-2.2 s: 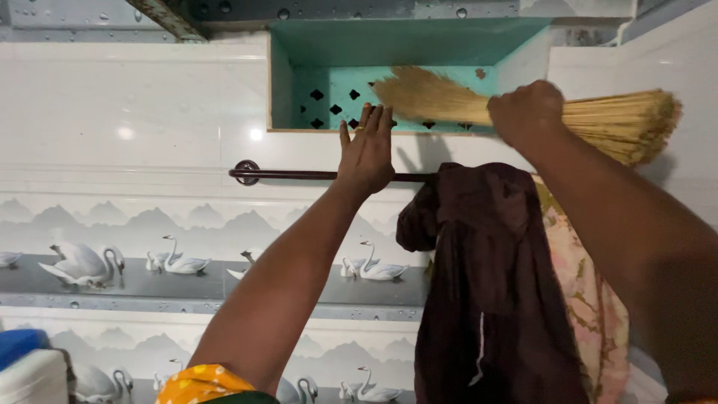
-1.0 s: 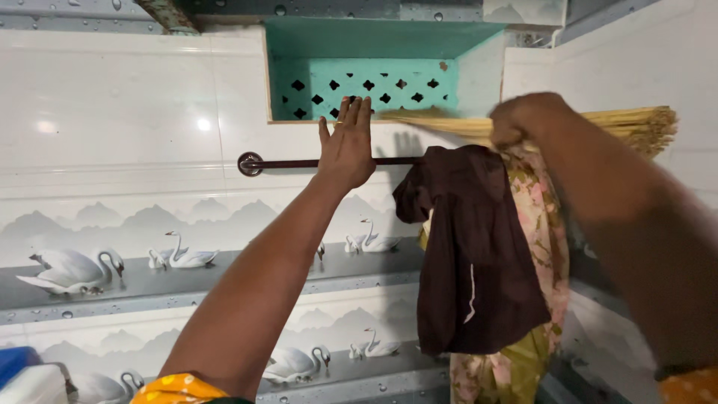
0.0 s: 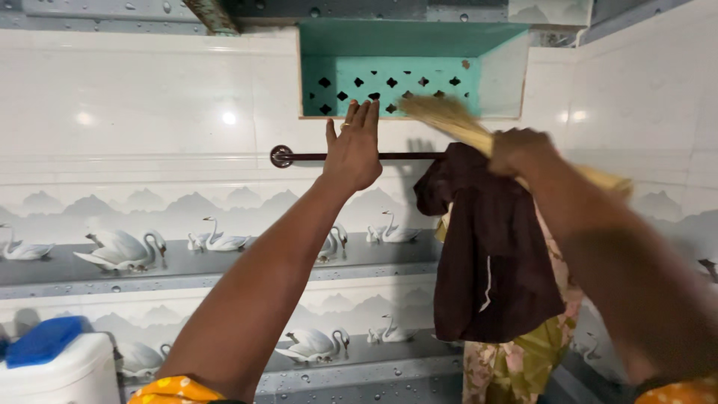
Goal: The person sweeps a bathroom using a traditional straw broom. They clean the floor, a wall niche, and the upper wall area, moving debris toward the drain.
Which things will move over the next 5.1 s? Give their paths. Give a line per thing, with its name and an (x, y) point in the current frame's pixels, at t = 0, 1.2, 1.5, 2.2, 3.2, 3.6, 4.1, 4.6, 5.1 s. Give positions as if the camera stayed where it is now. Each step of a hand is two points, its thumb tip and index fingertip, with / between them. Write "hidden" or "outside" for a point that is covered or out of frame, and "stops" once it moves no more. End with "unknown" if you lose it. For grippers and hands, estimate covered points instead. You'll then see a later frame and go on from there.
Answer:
straw broom: (510, 151) (454, 146) (451, 118) (472, 99) (535, 92) (488, 62) (459, 57) (447, 62) (459, 70)
left hand: (364, 154)/(373, 102) (369, 141)/(379, 90) (367, 133)/(375, 81) (373, 131)/(386, 78) (358, 128)/(369, 78) (332, 108)/(342, 64) (321, 96)/(326, 49) (308, 104)/(314, 56) (304, 120)/(311, 70)
right hand: (502, 169)/(502, 146) (455, 176)/(471, 154) (467, 134)/(448, 103) (443, 123)/(447, 108) (502, 92)/(506, 85) (480, 72)/(466, 65) (436, 67)/(423, 58) (411, 72)/(412, 64) (432, 103)/(423, 77)

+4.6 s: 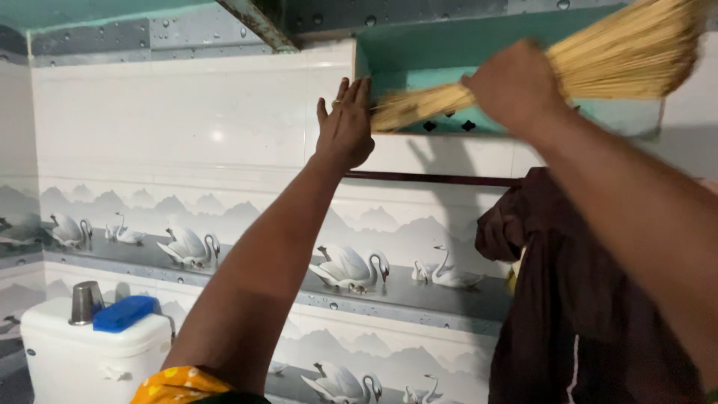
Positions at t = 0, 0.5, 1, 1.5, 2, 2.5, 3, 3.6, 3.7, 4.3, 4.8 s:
straw broom: (533, 76) (547, 86) (548, 125) (540, 207) (544, 212) (588, 214) (449, 222) (570, 178) (597, 109) (656, 119) (541, 107)
left hand: (355, 131)/(365, 79) (349, 147)/(360, 94) (310, 176)/(325, 115) (295, 203)/(312, 137) (305, 207)/(320, 132) (342, 220)/(354, 149) (356, 218)/(368, 142) (337, 175)/(334, 93) (335, 155)/(331, 68) (485, 128)/(499, 43) (442, 130)/(456, 50)
right hand: (483, 91)/(486, 82) (506, 129)/(498, 97) (514, 152)/(511, 128) (495, 222)/(491, 189) (519, 242)/(540, 207) (601, 280)/(645, 239) (485, 291)/(494, 234) (689, 207)/(600, 134) (707, 164)/(679, 84) (647, 166)/(656, 162) (522, 127)/(518, 132)

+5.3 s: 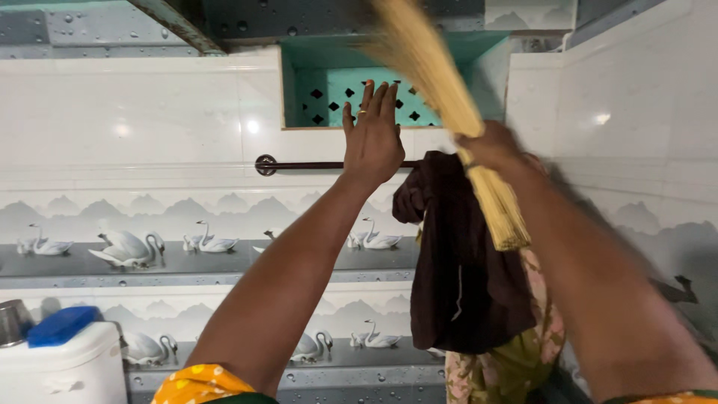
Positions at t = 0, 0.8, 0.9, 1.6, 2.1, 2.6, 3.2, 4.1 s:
straw broom: (462, 121) (324, 150) (355, 104) (421, 72) (383, 55) (375, 66) (415, 54) (386, 71)
left hand: (387, 129)/(390, 86) (332, 128)/(325, 80) (311, 128)/(301, 81) (268, 120)/(255, 65) (273, 105)/(263, 52) (277, 105)/(263, 53) (294, 103)/(285, 53) (292, 106)/(292, 52)
right hand: (455, 138)/(465, 134) (354, 174)/(362, 164) (382, 148)/(392, 131) (425, 86)/(399, 47) (388, 61)/(349, 34) (379, 65)/(344, 50) (419, 67)/(392, 28) (383, 80)/(357, 54)

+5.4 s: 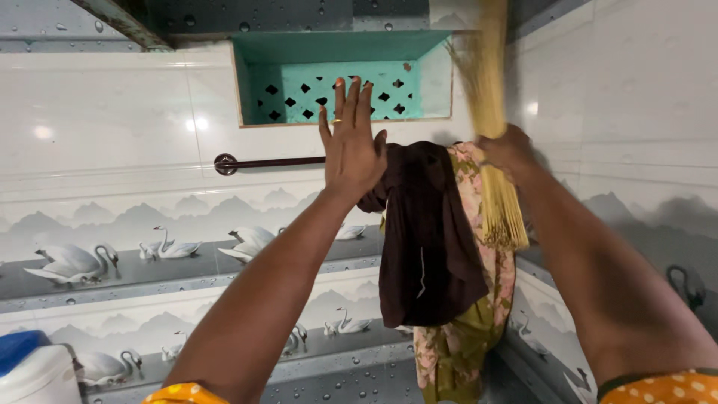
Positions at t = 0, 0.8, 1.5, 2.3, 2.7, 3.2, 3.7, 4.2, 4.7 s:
straw broom: (491, 121) outside outside outside outside outside outside outside outside
left hand: (377, 135)/(365, 85) (323, 41)/outside (297, 41)/outside outside outside outside outside outside outside
right hand: (474, 136)/(480, 133) (396, 25)/outside outside outside outside outside outside outside (703, 149)/outside

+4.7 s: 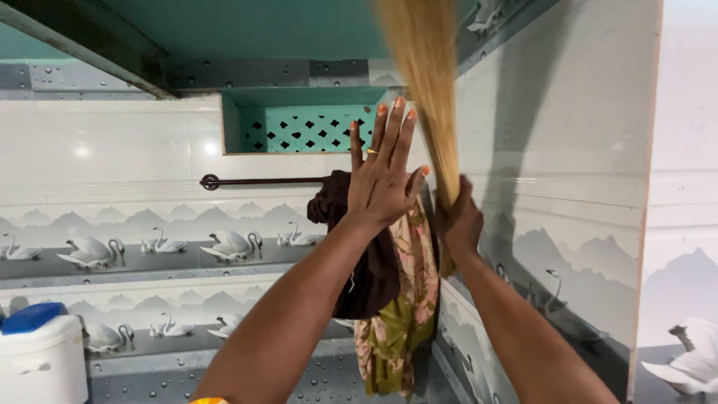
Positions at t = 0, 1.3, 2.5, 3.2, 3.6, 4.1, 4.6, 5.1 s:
straw broom: (441, 140) (394, 163) (330, 177) (231, 16) (350, 101) (280, 6) (134, 67) (288, 196)
left hand: (425, 163)/(410, 113) (361, 161)/(349, 125) (263, 139)/(243, 98) (207, 56)/outside (144, 62)/outside (105, 59)/outside (85, 85)/outside (170, 145)/(125, 41)
right hand: (438, 195)/(462, 174) (369, 189)/(373, 185) (337, 178)/(340, 174) (298, 64)/(290, 21) (331, 111)/(342, 107) (283, 52)/outside (276, 160)/(269, 102) (305, 217)/(314, 186)

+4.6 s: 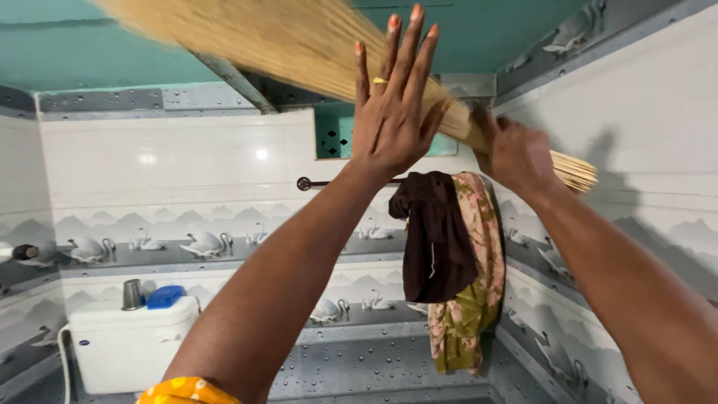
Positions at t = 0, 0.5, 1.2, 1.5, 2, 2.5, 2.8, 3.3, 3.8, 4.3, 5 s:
straw broom: (381, 84) (445, 176) (448, 154) (421, 158) (461, 154) (525, 135) (509, 198) (568, 131) (595, 122) (583, 145) (584, 178)
left hand: (448, 98)/(431, 27) (461, 132)/(441, 71) (418, 161)/(404, 107) (409, 158)/(401, 112) (431, 169)/(424, 123) (476, 156)/(471, 112) (475, 174)/(470, 134) (485, 172)/(479, 137) (473, 173)/(463, 141) (487, 178)/(476, 146) (527, 190)/(517, 155)
right hand: (477, 144)/(478, 105) (462, 190)/(465, 167) (451, 191)/(471, 175) (450, 218)/(467, 187) (458, 200)/(477, 181) (507, 197)/(526, 179) (505, 209)/(517, 200) (586, 158)/(592, 144) (613, 142)/(618, 124) (600, 160)/(603, 138) (597, 182)/(590, 163)

